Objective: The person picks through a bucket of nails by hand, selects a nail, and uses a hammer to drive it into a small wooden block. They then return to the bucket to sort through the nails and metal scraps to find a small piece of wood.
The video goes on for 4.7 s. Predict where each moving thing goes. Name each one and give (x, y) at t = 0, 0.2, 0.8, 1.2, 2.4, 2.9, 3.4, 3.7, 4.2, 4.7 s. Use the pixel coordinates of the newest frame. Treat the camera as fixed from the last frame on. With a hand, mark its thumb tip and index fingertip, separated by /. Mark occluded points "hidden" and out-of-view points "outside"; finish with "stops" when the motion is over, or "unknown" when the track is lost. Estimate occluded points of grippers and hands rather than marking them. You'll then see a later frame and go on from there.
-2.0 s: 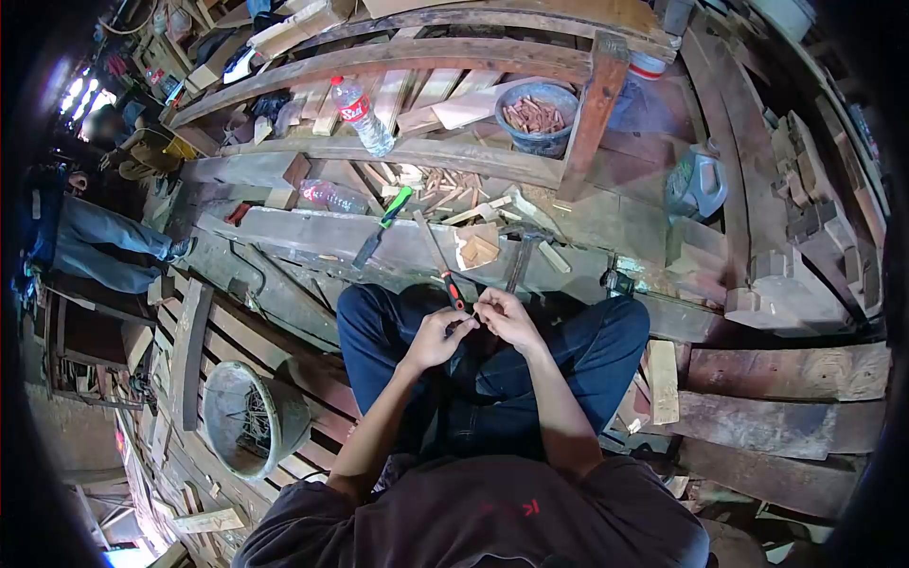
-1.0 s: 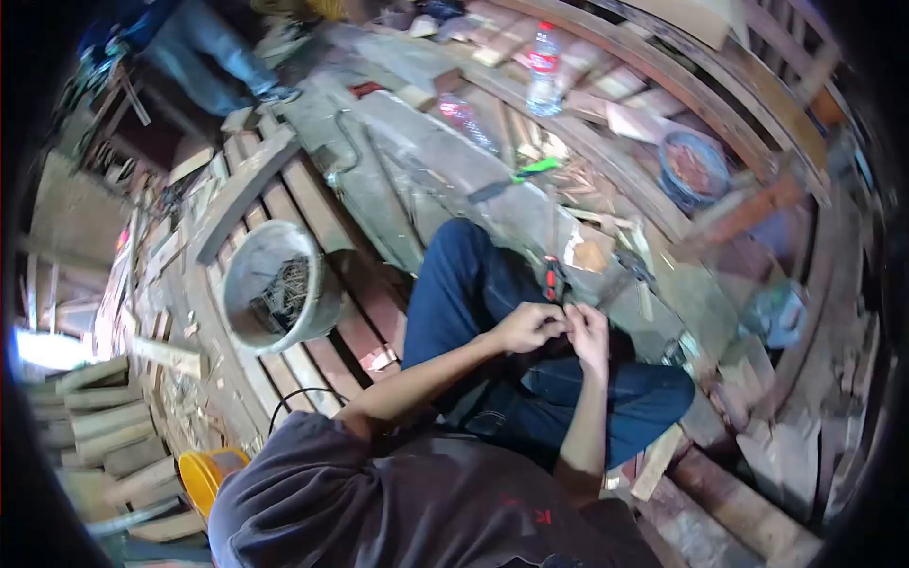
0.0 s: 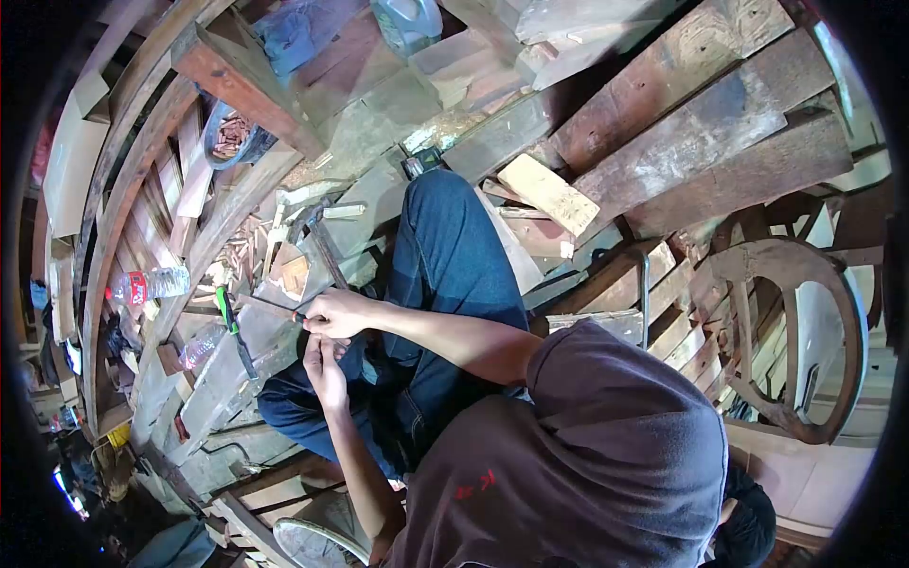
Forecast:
thick pale wooden block: (508, 244) (508, 244) (508, 244) (508, 244) (499, 247) (539, 220) (569, 173) (531, 154) (296, 212) (288, 242)
small metal nails: (315, 331) (316, 335) (311, 332) (309, 329) (295, 353) (300, 353) (295, 357) (290, 365) (279, 383) (281, 403)
left hand: (327, 336)/(337, 342) (327, 340)/(337, 345) (316, 331)/(324, 326) (305, 325)/(316, 323) (289, 348)/(297, 342) (295, 348)/(304, 343) (288, 352)/(297, 347) (285, 361)/(292, 355) (279, 380)/(289, 373) (271, 401)/(282, 393)
right hand: (311, 328)/(323, 331) (311, 331)/(323, 332) (311, 326)/(318, 321) (508, 222)/(516, 209) (510, 256)/(525, 240) (553, 230)/(544, 208) (595, 191)/(580, 182) (562, 171)/(540, 157) (336, 188)/(302, 193) (318, 198)/(304, 220)

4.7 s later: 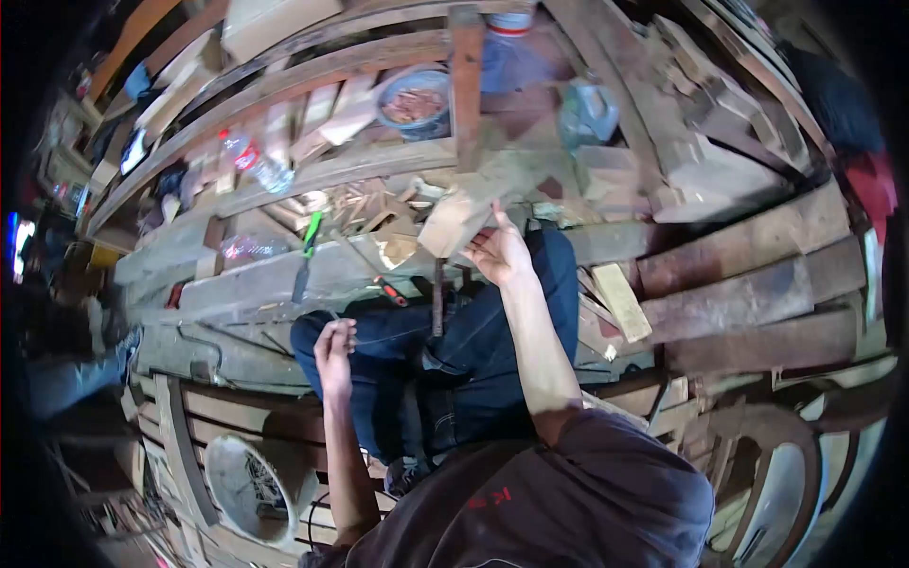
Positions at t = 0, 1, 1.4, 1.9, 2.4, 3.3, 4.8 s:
thick pale wooden block: (462, 214) (608, 327) (595, 312) (617, 332) hidden hidden hidden
small metal nails: (347, 331) (429, 287) (432, 282) (395, 308) (356, 335) (395, 312) (397, 321)
left hand: (340, 324)/(352, 324) (431, 278)/(437, 279) (438, 274)/(443, 272) (460, 304)/(461, 304) (361, 341)/(361, 340) (373, 336)/(372, 335) (382, 348)/(378, 346)
right hand: (498, 201)/(469, 209) (590, 347)/(603, 346) (584, 325)/(596, 320) (494, 276)/(504, 277) (352, 328)/(351, 329) (385, 295)/(396, 301) (386, 305)/(399, 310)

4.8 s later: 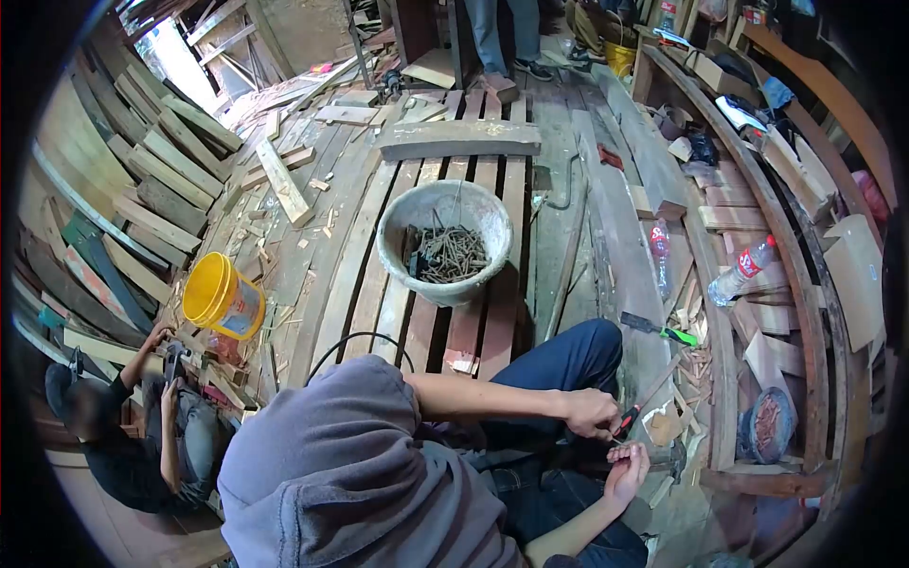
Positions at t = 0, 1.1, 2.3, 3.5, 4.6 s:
metal claw hammer: (663, 459) (663, 459) (663, 459) (663, 459) (637, 469)
small metal nails: (621, 452) (613, 452) (631, 460) (632, 456) (635, 382)
left hand: (604, 439)/(604, 433) (581, 440)/(581, 430) (512, 277)/(488, 256) (621, 449)/(633, 435) (642, 373)/(643, 377)
right hand: (638, 444)/(630, 454) (630, 443)/(623, 458) (647, 455)/(639, 461) (647, 453)/(635, 467) (633, 459)/(644, 475)

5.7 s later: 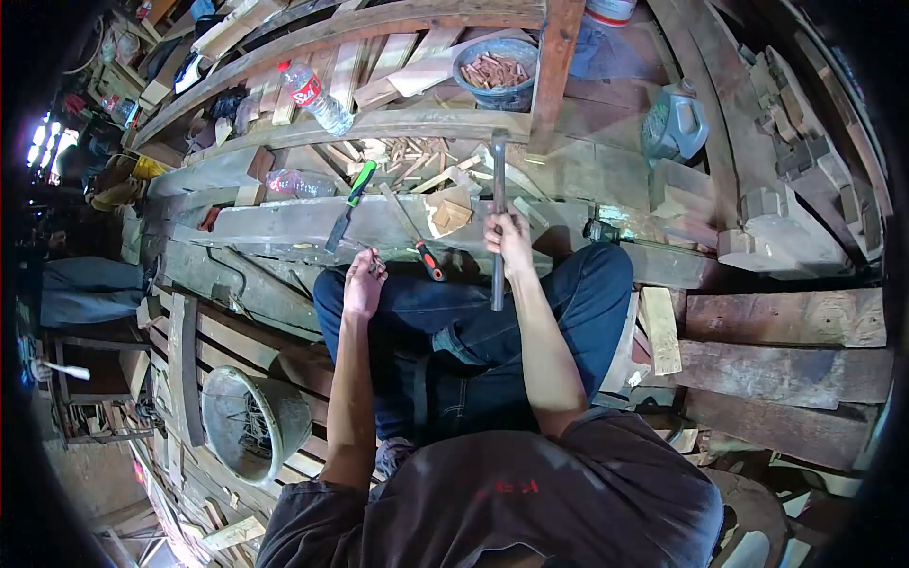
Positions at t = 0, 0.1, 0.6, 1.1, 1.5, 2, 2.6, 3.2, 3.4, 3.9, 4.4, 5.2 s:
metal claw hammer: (498, 213) (500, 206) (510, 219) (553, 230) (565, 229) (559, 229) (547, 232) (567, 232) (565, 230) (558, 230) (558, 234) (541, 242)
small metal nails: (375, 263) (377, 263) (419, 240) (496, 204) (504, 203) (492, 206) (482, 212) (481, 214) (477, 208) (481, 200) (476, 218) (473, 225)
left hand: (366, 254)/(373, 250) (366, 253)/(373, 251) (418, 237)/(425, 236) (503, 208)/(500, 207) (510, 206)/(502, 202) (487, 188)/(498, 190) (493, 214)/(496, 211) (490, 215)/(484, 204) (474, 218)/(483, 203) (474, 213)/(487, 208) (474, 224)/(475, 218) (469, 233)/(469, 227)
right hand: (493, 215)/(489, 209) (492, 210)/(490, 214) (497, 215)/(507, 235) (541, 224)/(548, 245) (556, 223)/(561, 243) (554, 219)/(558, 240) (532, 224)/(542, 245) (562, 212)/(564, 234) (557, 211)/(560, 233) (547, 211)/(553, 234) (554, 207)/(557, 230) (523, 237)/(524, 245)

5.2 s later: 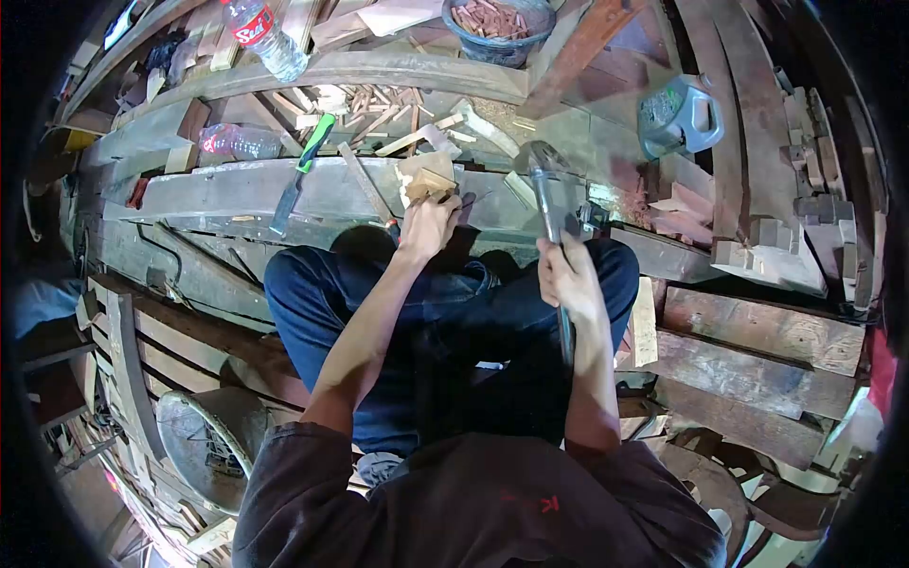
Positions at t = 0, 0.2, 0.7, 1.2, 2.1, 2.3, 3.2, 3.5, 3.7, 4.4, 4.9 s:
metal claw hammer: (554, 241) (532, 258) (535, 259) (523, 262) (518, 261) (504, 261) (514, 254) (508, 254) (512, 256) (512, 253) (521, 258)
right hand: (542, 241)/(542, 250) (521, 247)/(522, 261) (523, 242)/(529, 261) (510, 248)/(514, 258) (510, 232)/(510, 261) (498, 231)/(501, 264) (504, 222)/(501, 257) (498, 231)/(500, 266) (505, 225)/(503, 261) (497, 231)/(502, 264) (513, 226)/(512, 262)

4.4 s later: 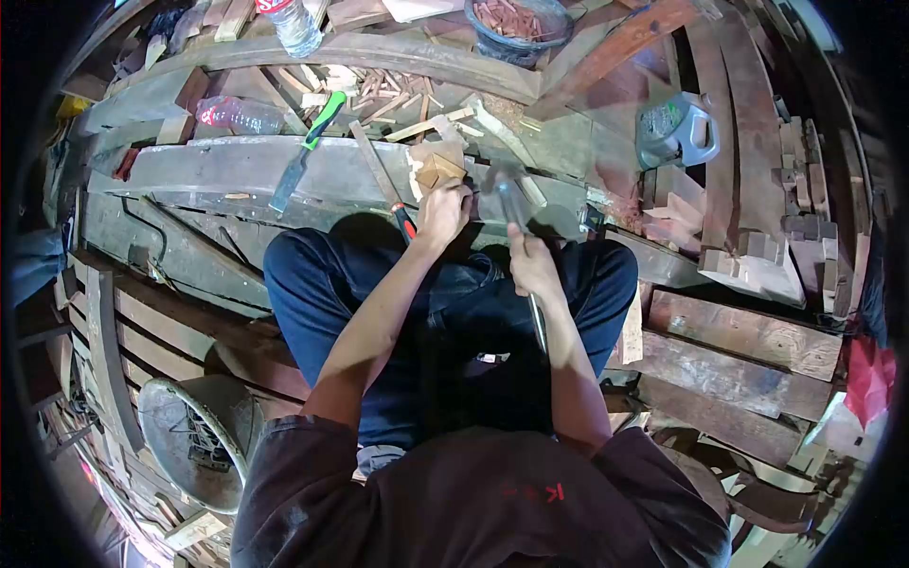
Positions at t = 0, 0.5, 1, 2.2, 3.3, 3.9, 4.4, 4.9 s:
metal claw hammer: (523, 247) (533, 252) (530, 272) (509, 235) (508, 236) (514, 229) (519, 227) (697, 262)
small metal nails: (469, 192) (469, 190) (373, 197) hidden hidden hidden hidden hidden
left hand: (462, 206)/(467, 202) (471, 199)/(466, 194) (378, 193)/(362, 180) (197, 403)/(195, 399) (191, 397)/(182, 392) (194, 433)/(191, 433) (154, 429)/(149, 434) (167, 453)/(163, 454)
right hand: (511, 225)/(511, 257) (527, 221)/(524, 256) (514, 226)/(519, 260) (514, 218)/(523, 248) (509, 220)/(519, 251) (515, 220)/(521, 253) (511, 237)/(510, 245) (697, 261)/(688, 234)

